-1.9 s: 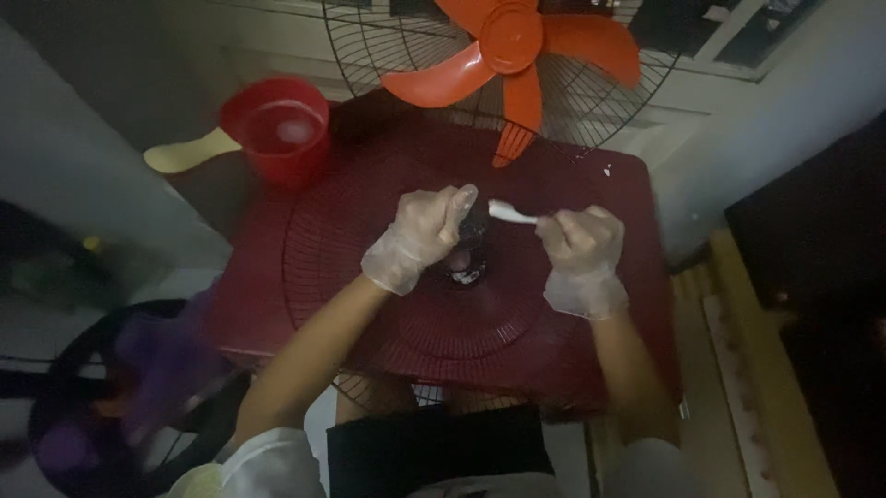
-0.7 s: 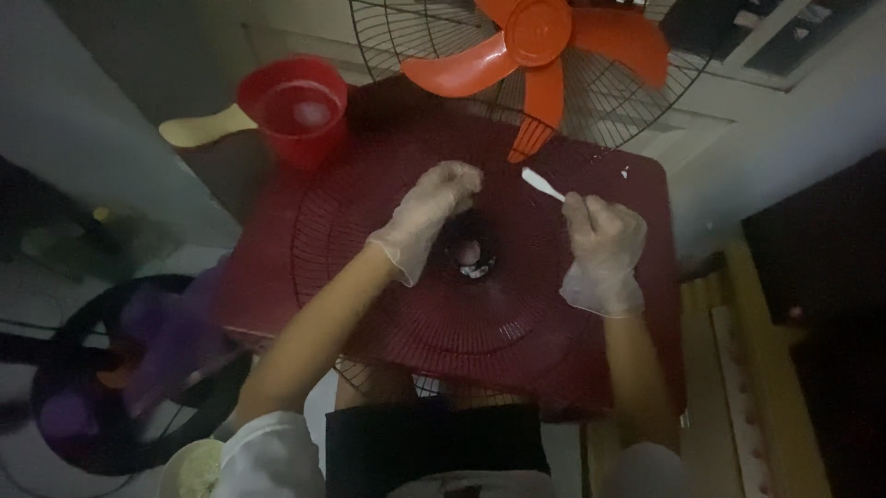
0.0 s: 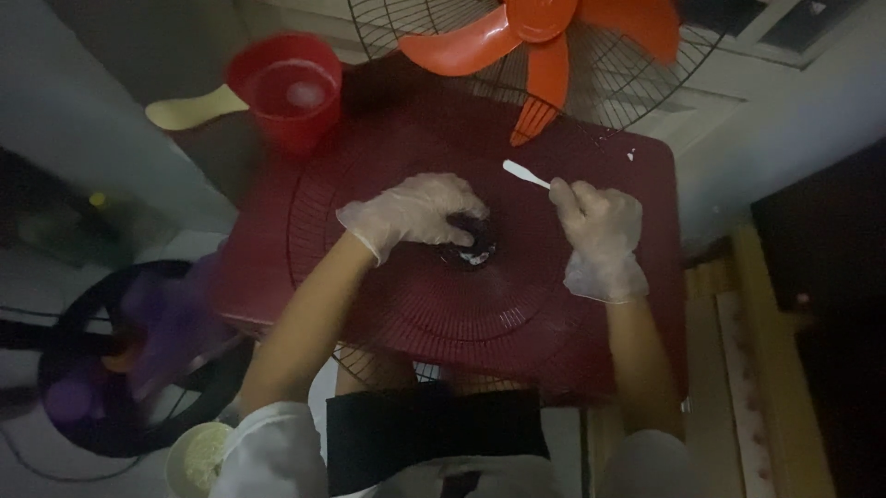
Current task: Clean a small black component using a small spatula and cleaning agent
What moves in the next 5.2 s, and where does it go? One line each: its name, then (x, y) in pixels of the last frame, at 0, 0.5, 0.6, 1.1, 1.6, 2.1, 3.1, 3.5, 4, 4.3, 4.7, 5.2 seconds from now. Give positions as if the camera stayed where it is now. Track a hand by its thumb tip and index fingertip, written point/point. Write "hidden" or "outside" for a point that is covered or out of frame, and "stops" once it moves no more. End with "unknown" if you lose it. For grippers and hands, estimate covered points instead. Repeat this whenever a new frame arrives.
white toothbrush-like spatula: (536, 180) (532, 182) (533, 183) (522, 188) (530, 183) (520, 203) (525, 200) (526, 193) (527, 186) (516, 190) (507, 197) (528, 186)
small round black component: (469, 227) (471, 236) (472, 237) (475, 239) (468, 197) (479, 194) (487, 195) (484, 238) (480, 245) (483, 246) (487, 250) (477, 240)
left hand: (472, 243)/(481, 219) (474, 258)/(479, 234) (473, 262)/(478, 235) (473, 261)/(480, 228) (473, 220)/(481, 187) (466, 202)/(499, 173) (492, 212)/(493, 187) (481, 247)/(495, 217) (476, 267)/(484, 239) (479, 260)/(478, 228) (467, 259)/(469, 234) (485, 257)/(482, 222)
right hand: (554, 183)/(578, 217) (550, 186)/(577, 218) (550, 186)/(577, 217) (539, 190)/(568, 222) (548, 186)/(574, 219) (542, 200)/(556, 238) (542, 202)/(566, 236) (545, 195)/(566, 233) (543, 190)/(566, 226) (532, 194)/(561, 225) (527, 201)/(551, 232) (546, 191)/(565, 226)

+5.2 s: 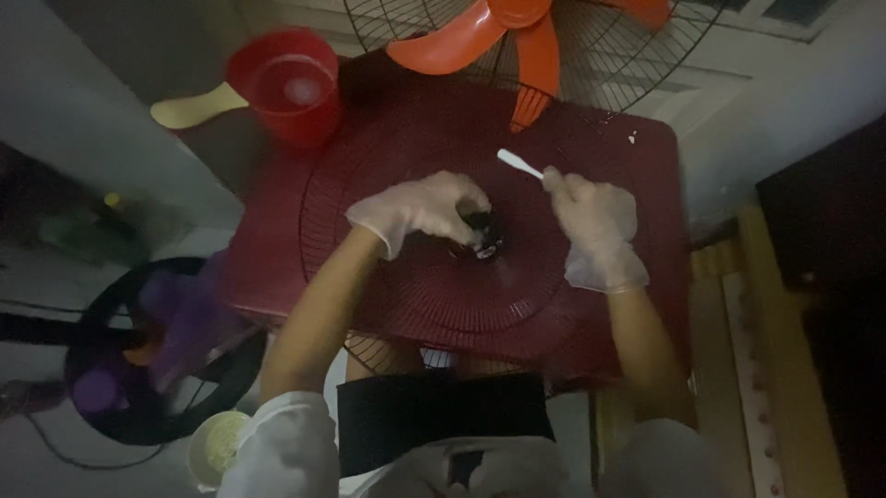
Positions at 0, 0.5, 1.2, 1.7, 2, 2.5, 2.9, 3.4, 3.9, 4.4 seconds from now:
white toothbrush-like spatula: (530, 169) (527, 184) (521, 190) (521, 187) (513, 197) (520, 194) (526, 186) (523, 185) (520, 200) (518, 197)
small round black component: (479, 224) (475, 178) (483, 182) (483, 183) (484, 185) (481, 178) (485, 169) (487, 174) (492, 180) (489, 171)
left hand: (487, 240)/(485, 206) (465, 167)/(483, 164) (465, 171)/(491, 171) (465, 169)/(487, 176) (469, 169)/(495, 175) (473, 177)/(490, 157) (482, 187)/(499, 157) (484, 201)/(495, 151) (486, 207)/(500, 154) (485, 194)/(492, 144)
right hand: (548, 173)/(568, 208) (550, 183)/(575, 217) (540, 190)/(567, 224) (542, 183)/(563, 221) (542, 187)/(565, 222) (543, 190)/(566, 223) (546, 188)/(569, 222) (545, 188)/(570, 224) (543, 189)/(570, 226) (537, 196)/(566, 224)

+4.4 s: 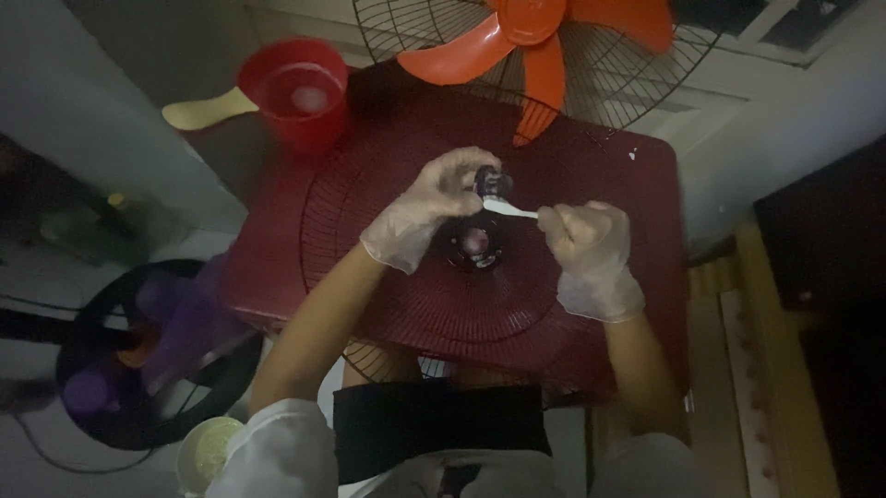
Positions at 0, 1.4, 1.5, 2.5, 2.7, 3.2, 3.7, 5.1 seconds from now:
white toothbrush-like spatula: (519, 212) (554, 189) (558, 187) (546, 192) (547, 191) (540, 194) (508, 224) (549, 180)
small round black component: (491, 185) (495, 198) (495, 214) (474, 236) (476, 237) (477, 237) (477, 246) (469, 234)
left hand: (488, 207)/(495, 160) (486, 210)/(503, 189) (489, 228)/(504, 206) (467, 254)/(478, 218) (469, 253)/(480, 220) (475, 254)/(488, 223) (470, 231)/(479, 212) (467, 261)/(468, 221)
right hand: (538, 211)/(565, 239) (577, 190)/(588, 231) (586, 188)/(592, 232) (575, 190)/(584, 232) (577, 190)/(588, 232) (571, 188)/(583, 231) (535, 220)/(555, 240) (575, 182)/(582, 227)

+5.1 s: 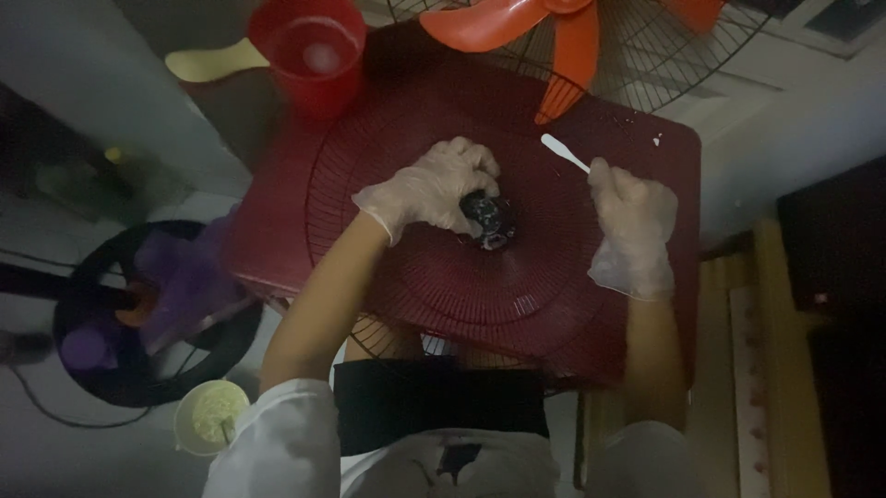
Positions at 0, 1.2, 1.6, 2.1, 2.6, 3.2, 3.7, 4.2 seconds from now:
white toothbrush-like spatula: (573, 159) (517, 213) (517, 214) (513, 220) (516, 219) (519, 219) (515, 227) (515, 229)
left hand: (480, 239)/(483, 198) (486, 242)/(499, 206) (481, 232)/(494, 200) stops
right hand: (600, 162)/(603, 211) (548, 214)/(555, 233) (543, 218)/(543, 230) (542, 225)/(539, 230) (545, 221)/(547, 234) (539, 217)/(556, 247) (539, 224)/(552, 245) (533, 226)/(555, 238)

